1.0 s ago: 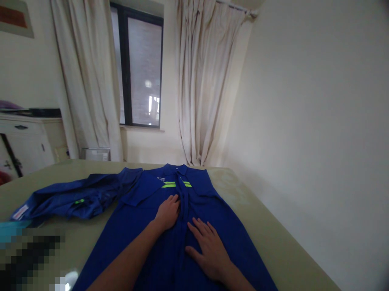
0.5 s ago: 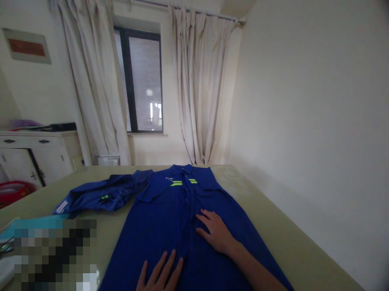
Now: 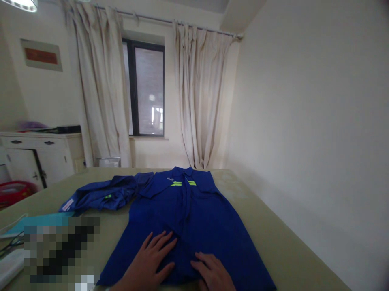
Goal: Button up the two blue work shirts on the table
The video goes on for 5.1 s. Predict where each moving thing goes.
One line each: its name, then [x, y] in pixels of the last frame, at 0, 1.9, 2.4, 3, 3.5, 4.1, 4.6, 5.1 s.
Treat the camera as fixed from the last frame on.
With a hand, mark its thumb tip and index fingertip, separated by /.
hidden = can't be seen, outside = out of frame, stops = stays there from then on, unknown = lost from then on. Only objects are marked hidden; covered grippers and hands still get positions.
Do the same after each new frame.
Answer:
blue work shirt with reflective stripes: [184, 220] [187, 232] [189, 234] [179, 224] [176, 233] [126, 197] [121, 203] [121, 203]
left hand: [171, 265]/[179, 239] [186, 256]/[187, 248] [198, 240]/[202, 237] [184, 219]/[188, 222] [186, 239]/[192, 233] [128, 185]/[136, 178] [195, 212]/[197, 217] [194, 217]/[196, 222]
right hand: [195, 284]/[189, 263] [195, 214]/[195, 214] [206, 206]/[205, 207] [194, 204]/[193, 204] [216, 204]/[214, 205] [216, 207]/[214, 209] [185, 221]/[181, 220] [184, 225]/[181, 225]

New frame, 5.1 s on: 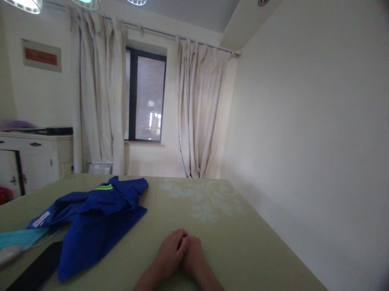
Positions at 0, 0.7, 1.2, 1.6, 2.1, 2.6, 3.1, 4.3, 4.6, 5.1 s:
blue work shirt with reflective stripes: [105, 218] [105, 218] [105, 218] [105, 218] [109, 219] [148, 242] [160, 263] [180, 259] [182, 258] [180, 249]
left hand: [188, 237]/[189, 242] [188, 239]/[189, 244] [188, 239]/[190, 243] [183, 236]/[187, 242] [136, 227]/[132, 230] outside [146, 245]/[153, 222] [132, 210]/[131, 210] [142, 236]/[149, 224] [168, 232]/[168, 219]
right hand: [175, 245]/[172, 245] [175, 247]/[172, 246] [177, 247]/[173, 247] [178, 249]/[175, 251] [176, 250]/[179, 261] [209, 216]/[200, 220] [180, 242]/[184, 223] [244, 246]/[241, 241] [237, 230]/[243, 221] [239, 228]/[241, 217]

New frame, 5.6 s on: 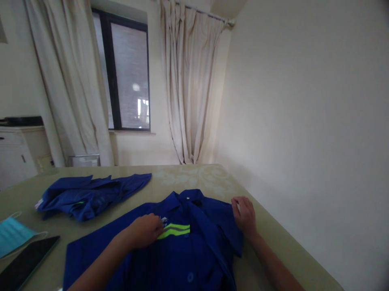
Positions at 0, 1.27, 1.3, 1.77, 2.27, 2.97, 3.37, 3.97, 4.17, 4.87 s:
blue work shirt with reflective stripes: [173, 242] [158, 231] [157, 230] [156, 216] [168, 246] [175, 222] [175, 210] [170, 215] [170, 213] [172, 210]
left hand: [161, 226]/[158, 233] outside/[169, 264] outside/[169, 264] [146, 235]/[153, 229] outside/[154, 278] [175, 216]/[172, 202] [171, 196]/[170, 190] [182, 234]/[187, 225] [178, 250]/[184, 228] [165, 248]/[178, 234]
right hand: [233, 200]/[231, 201] [215, 236]/[212, 226] [212, 240]/[209, 223] [208, 223]/[199, 216] [277, 263]/[268, 249] [186, 219]/[188, 203] [185, 198]/[186, 189] [197, 188]/[196, 191] [191, 199]/[194, 205] [184, 221]/[182, 223]

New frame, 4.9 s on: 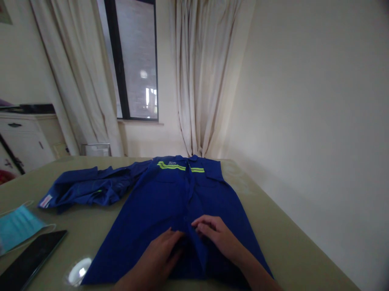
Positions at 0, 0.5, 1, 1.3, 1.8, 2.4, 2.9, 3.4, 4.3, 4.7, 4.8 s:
left hand: [174, 254]/[189, 239] [168, 256]/[184, 253] [174, 250]/[184, 257] [172, 249]/[184, 253] [174, 248]/[185, 253] [173, 252]/[185, 255] [172, 254]/[185, 256] [173, 255]/[184, 256] [176, 264]/[182, 260] stops
right hand: [197, 229]/[194, 229] [190, 276]/[180, 236] [188, 243]/[189, 243] [192, 249]/[180, 246] [195, 251]/[187, 250] [196, 256]/[189, 250] [190, 254]/[187, 250] [190, 254]/[184, 249] [192, 260]/[182, 258] stops

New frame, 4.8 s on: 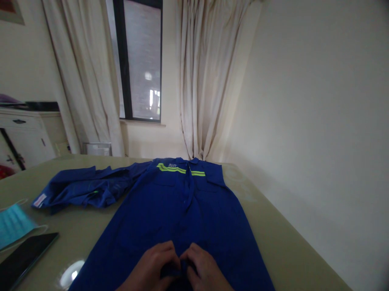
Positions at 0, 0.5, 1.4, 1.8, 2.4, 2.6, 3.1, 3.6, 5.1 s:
left hand: [172, 275]/[177, 272] [175, 271]/[179, 266] [172, 262]/[175, 254] [170, 273]/[175, 261] [175, 257]/[183, 255] [176, 255]/[185, 249] [174, 253]/[172, 261] [172, 260]/[178, 240] [190, 232]/[194, 236]
right hand: [191, 273]/[179, 267] [188, 264]/[180, 262] [183, 265]/[183, 258] [183, 274]/[183, 267] [186, 258]/[185, 247] [183, 258]/[183, 256] [186, 250]/[182, 242] [175, 246]/[181, 238] [185, 231]/[186, 233]

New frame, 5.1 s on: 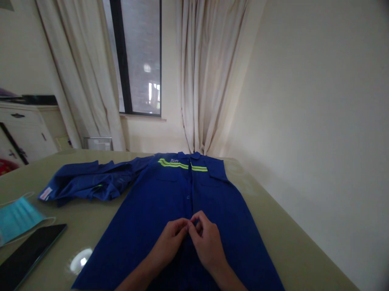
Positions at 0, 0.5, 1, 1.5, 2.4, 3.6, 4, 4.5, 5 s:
blue work shirt with reflective stripes: [184, 213] [184, 214] [184, 214] [184, 214] [184, 212] [184, 215] [184, 218] [184, 241] [185, 237]
left hand: [194, 224]/[198, 227] [195, 230]/[196, 228] [190, 227]/[190, 221] [189, 227]/[195, 224] [184, 223]/[191, 227] [186, 228]/[193, 222] [183, 220]/[186, 226] [170, 287]/[182, 258] outside/[197, 279]
right hand: [189, 223]/[189, 225] [193, 221]/[187, 212] [200, 220]/[195, 221] [189, 225]/[194, 230] [193, 226]/[189, 228] [189, 219]/[190, 224] [189, 219]/[186, 223] outside/[196, 258] [189, 242]/[194, 228]

